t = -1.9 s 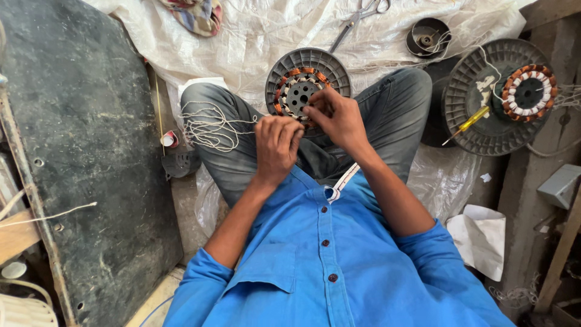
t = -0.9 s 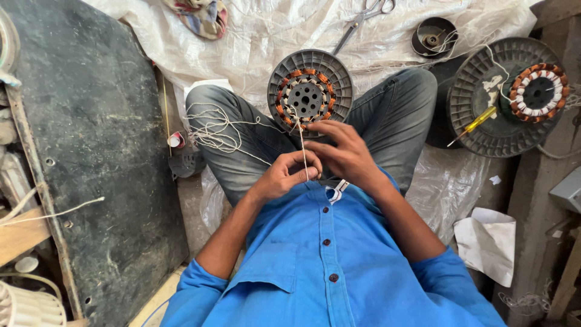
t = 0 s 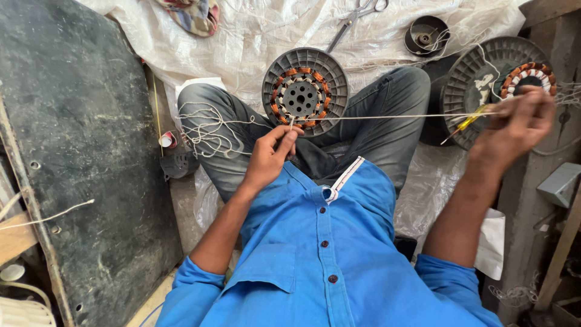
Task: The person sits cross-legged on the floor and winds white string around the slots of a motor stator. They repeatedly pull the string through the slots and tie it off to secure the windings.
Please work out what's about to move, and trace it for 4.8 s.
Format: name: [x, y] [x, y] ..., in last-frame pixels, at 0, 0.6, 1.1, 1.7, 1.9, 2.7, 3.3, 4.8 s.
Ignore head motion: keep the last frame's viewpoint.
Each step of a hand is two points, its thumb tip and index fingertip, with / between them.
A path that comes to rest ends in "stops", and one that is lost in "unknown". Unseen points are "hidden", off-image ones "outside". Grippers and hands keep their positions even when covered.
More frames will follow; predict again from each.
long white string: [320, 119] [307, 123] [322, 117] [331, 110] [328, 111] [330, 110] [327, 114] [362, 138]
left hand: [295, 136]/[302, 136] [301, 140]/[299, 136] [304, 143]/[301, 137] [302, 145]/[298, 139] [304, 147]/[301, 141] [302, 147]/[299, 141] [301, 146]/[298, 140] [292, 127]/[290, 116]
right hand: [530, 90]/[522, 91] [356, 144]/[351, 143] [349, 132]/[361, 102] [421, 85]/[449, 58] [337, 135]/[343, 120] [348, 131]/[344, 133] [339, 131]/[346, 132] [313, 148]/[309, 158]

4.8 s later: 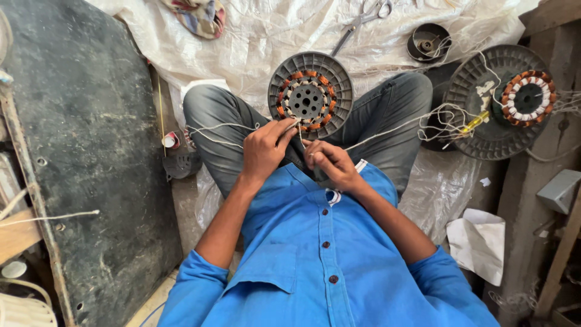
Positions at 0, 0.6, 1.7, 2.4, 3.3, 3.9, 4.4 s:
long white string: [363, 142] [380, 117] [384, 103] [424, 124] [388, 108] [414, 123] [417, 124]
left hand: [296, 130]/[294, 120] [296, 132]/[293, 125] [294, 144]/[293, 137] [307, 177]/[309, 168] [298, 148]/[304, 142] [321, 163]/[320, 155] [312, 129]/[314, 120]
right hand: [315, 151]/[312, 161] outside/[558, 99] [454, 84]/[478, 71] [336, 134]/[343, 110] [429, 100]/[437, 89] [302, 132]/[301, 121] [323, 128]/[326, 118]

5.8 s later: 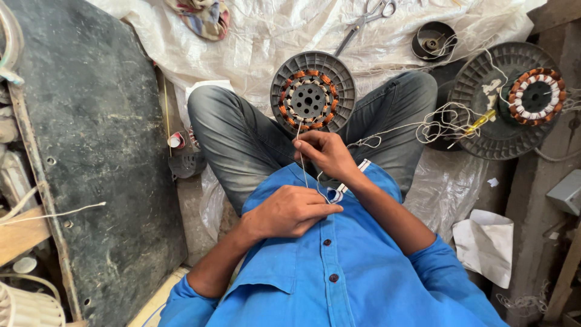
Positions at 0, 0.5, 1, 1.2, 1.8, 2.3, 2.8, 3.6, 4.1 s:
long white string: [425, 125] [426, 123] [428, 126] [423, 124] [425, 125] [424, 123] [350, 153] [402, 127] [344, 135]
left hand: [320, 219]/[343, 207] [307, 125]/[309, 116] [301, 127]/[307, 114] [297, 138]/[306, 117] [298, 131]/[306, 115] [298, 133]/[309, 122] [294, 172]/[290, 166] [298, 183]/[291, 174] [249, 163]/[248, 152]
right hand: [298, 143]/[295, 144] [300, 154]/[296, 154] [304, 156]/[298, 155] [306, 156]/[299, 155] [308, 157]/[304, 156] [304, 172]/[300, 169] [364, 160]/[362, 152] [344, 164]/[341, 135] [396, 128]/[397, 124]

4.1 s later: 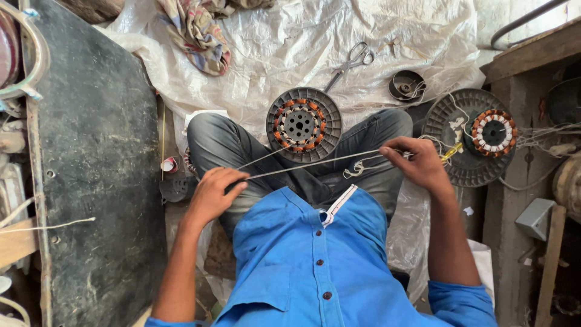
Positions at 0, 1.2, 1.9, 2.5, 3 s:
long white string: [336, 159] [281, 147] [258, 138] [253, 137] [289, 158]
left hand: [247, 185]/[246, 174] [187, 144]/[197, 137] [148, 116]/[155, 118] [155, 113]/[165, 118] [256, 160]/[265, 155]
right hand: [382, 153]/[382, 150] [354, 159]/[354, 154] [345, 160]/[346, 155] [348, 161]/[350, 155] [331, 170]/[332, 163]

